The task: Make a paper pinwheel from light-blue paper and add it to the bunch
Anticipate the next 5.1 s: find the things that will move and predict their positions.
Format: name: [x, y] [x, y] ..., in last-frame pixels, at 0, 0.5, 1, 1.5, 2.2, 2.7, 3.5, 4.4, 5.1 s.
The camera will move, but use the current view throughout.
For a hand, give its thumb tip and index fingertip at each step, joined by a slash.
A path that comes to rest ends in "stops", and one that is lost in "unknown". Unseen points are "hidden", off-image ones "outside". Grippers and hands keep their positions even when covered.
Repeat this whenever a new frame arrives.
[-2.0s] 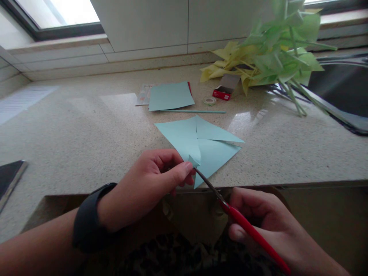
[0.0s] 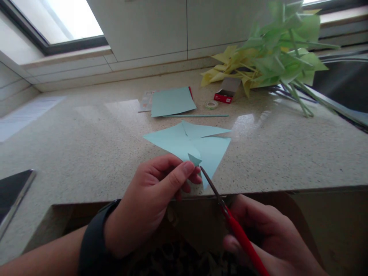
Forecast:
light-blue paper square with diagonal cuts: [189, 142] [192, 142] [193, 142] [195, 145] [199, 150] [201, 151] [208, 157] [210, 153] [215, 154]
red-handled scissors: [228, 212] [224, 214] [223, 214] [237, 218] [235, 223] [236, 224] [249, 231] [255, 200] [240, 177]
left hand: [195, 162]/[198, 177] [196, 163]/[196, 180] [195, 162]/[195, 179] [193, 165]/[192, 182] [195, 170]/[192, 191] [196, 171]/[191, 191] [196, 178]/[190, 197] [202, 177]/[199, 195] [207, 185]/[197, 198]
right hand: [216, 234]/[235, 241] [210, 233]/[230, 242] [209, 232]/[232, 243] [226, 239]/[239, 244] [232, 247]/[249, 250] [235, 248]/[251, 254] [248, 264]/[267, 259] [246, 217]/[257, 225] [215, 193]/[228, 195]

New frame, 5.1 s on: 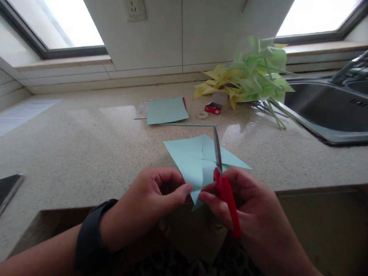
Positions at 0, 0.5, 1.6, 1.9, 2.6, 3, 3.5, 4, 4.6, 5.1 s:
light-blue paper square with diagonal cuts: [202, 160] [202, 161] [196, 156] [196, 157] [205, 169] [208, 171] [209, 172] [207, 169] [206, 167] [201, 167]
red-handled scissors: [221, 180] [224, 181] [280, 193] [273, 196] [256, 201] [247, 200] [248, 205] [238, 195] [240, 190] [235, 191]
left hand: [195, 188]/[186, 200] [197, 191]/[192, 203] [166, 160]/[158, 166] [198, 220]/[207, 182] [199, 225]/[210, 199] [207, 224]/[214, 203] [214, 222]/[211, 210] [212, 228]/[219, 212] [205, 215]/[197, 240] [211, 209]/[207, 207]
right hand: [200, 193]/[212, 196] [198, 198]/[211, 193] [255, 209]/[255, 204] unknown

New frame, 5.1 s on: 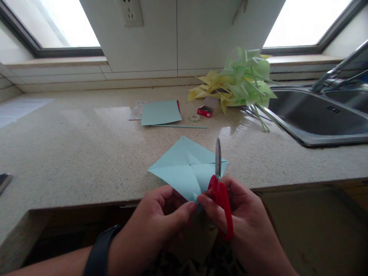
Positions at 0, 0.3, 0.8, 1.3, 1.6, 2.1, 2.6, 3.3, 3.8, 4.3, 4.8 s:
light-blue paper square with diagonal cuts: [190, 166] [188, 166] [189, 166] [187, 167] [185, 167] [188, 168] [187, 168] [187, 169] [185, 169] [180, 166] [180, 166]
red-handled scissors: [219, 186] [217, 187] [218, 185] [216, 185] [222, 201] [243, 202] [221, 192] [217, 192] [217, 192] [239, 221] [235, 232]
left hand: [197, 204]/[195, 203] [197, 202]/[194, 205] [197, 202]/[195, 205] [198, 201]/[197, 206] [193, 196]/[190, 203] [194, 199]/[191, 208] [196, 206]/[198, 208] [194, 205]/[197, 213] [201, 206]/[205, 208] [193, 193]/[189, 211] [192, 192]/[185, 212]
right hand: [197, 198]/[206, 201] [197, 201]/[206, 203] [197, 198]/[206, 201] [197, 199]/[206, 203] [212, 216]/[224, 224] [225, 216]/[235, 224] [201, 205]/[211, 207] [196, 206]/[210, 207] [196, 206]/[208, 206] [233, 239]/[242, 233] [236, 260]/[240, 247]

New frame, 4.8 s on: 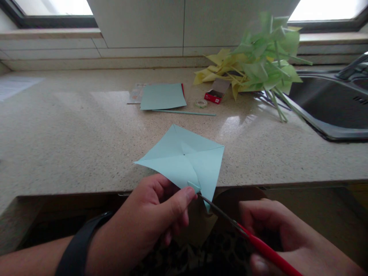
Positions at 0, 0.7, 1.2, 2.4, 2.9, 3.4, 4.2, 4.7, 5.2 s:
light-blue paper square with diagonal cuts: [185, 156] [185, 157] [185, 157] [176, 153] [176, 153] [176, 153] [179, 153] [184, 156] [184, 156]
red-handled scissors: [244, 232] [245, 235] [245, 235] [228, 229] [229, 229] [228, 228] [240, 227] [238, 233] [236, 233]
left hand: [197, 186]/[189, 206] [198, 187]/[189, 208] [199, 189]/[190, 208] [199, 178]/[178, 210] [199, 181]/[182, 207] [195, 180]/[178, 209] [194, 180]/[186, 198] [193, 184]/[187, 201] [194, 186]/[187, 204]
right hand: [248, 265]/[248, 246] [241, 262]/[248, 247] [239, 258]/[253, 248] [221, 256]/[232, 253] [214, 254]/[234, 252] [213, 248]/[235, 251] [227, 243]/[255, 252] [235, 264]/[245, 254] [233, 266]/[245, 257]

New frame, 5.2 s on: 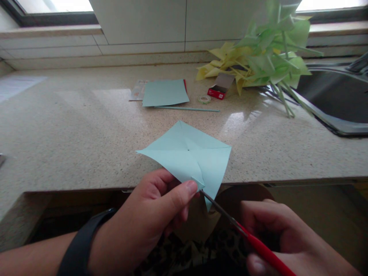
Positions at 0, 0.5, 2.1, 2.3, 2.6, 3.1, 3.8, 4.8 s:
light-blue paper square with diagonal cuts: [189, 152] [192, 154] [207, 164] [206, 166] [205, 165] [202, 166] [194, 155] [195, 154]
red-handled scissors: [243, 231] [244, 233] [264, 207] [259, 208] [255, 205] [262, 196] [261, 198] [252, 199]
left hand: [199, 182]/[193, 201] [198, 182]/[191, 199] [208, 200]/[205, 213] [211, 211]/[206, 211] [213, 221]/[219, 195] [205, 218]/[217, 208] [155, 170]/[159, 153] [202, 210]/[213, 187]
right hand: [241, 263]/[252, 255] [239, 264]/[255, 256] [254, 227]/[257, 228] [243, 222]/[255, 226] [241, 219]/[239, 218] [246, 206]/[256, 215] [246, 212]/[259, 218] [240, 211]/[254, 220]

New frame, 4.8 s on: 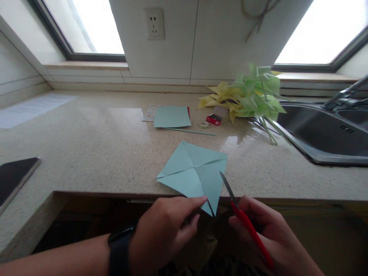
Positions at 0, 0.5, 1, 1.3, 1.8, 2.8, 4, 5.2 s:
light-blue paper square with diagonal cuts: [194, 169] [199, 171] [209, 174] [207, 171] stops
red-handled scissors: [238, 211] [235, 219] [234, 205] [230, 198] [230, 197] [221, 197] stops
left hand: [197, 218]/[208, 200] [204, 214]/[206, 212] [204, 211]/[200, 212] [204, 216]/[199, 216] [203, 213]/[184, 213] [202, 205]/[198, 208] [194, 194]/[188, 215] [200, 209]/[199, 218]
right hand: [228, 220]/[241, 231] [226, 229]/[238, 237] [213, 214]/[218, 214] [208, 209]/[214, 209] [207, 203]/[213, 206] [202, 209]/[212, 209] [203, 201]/[214, 206] [203, 205]/[213, 208]

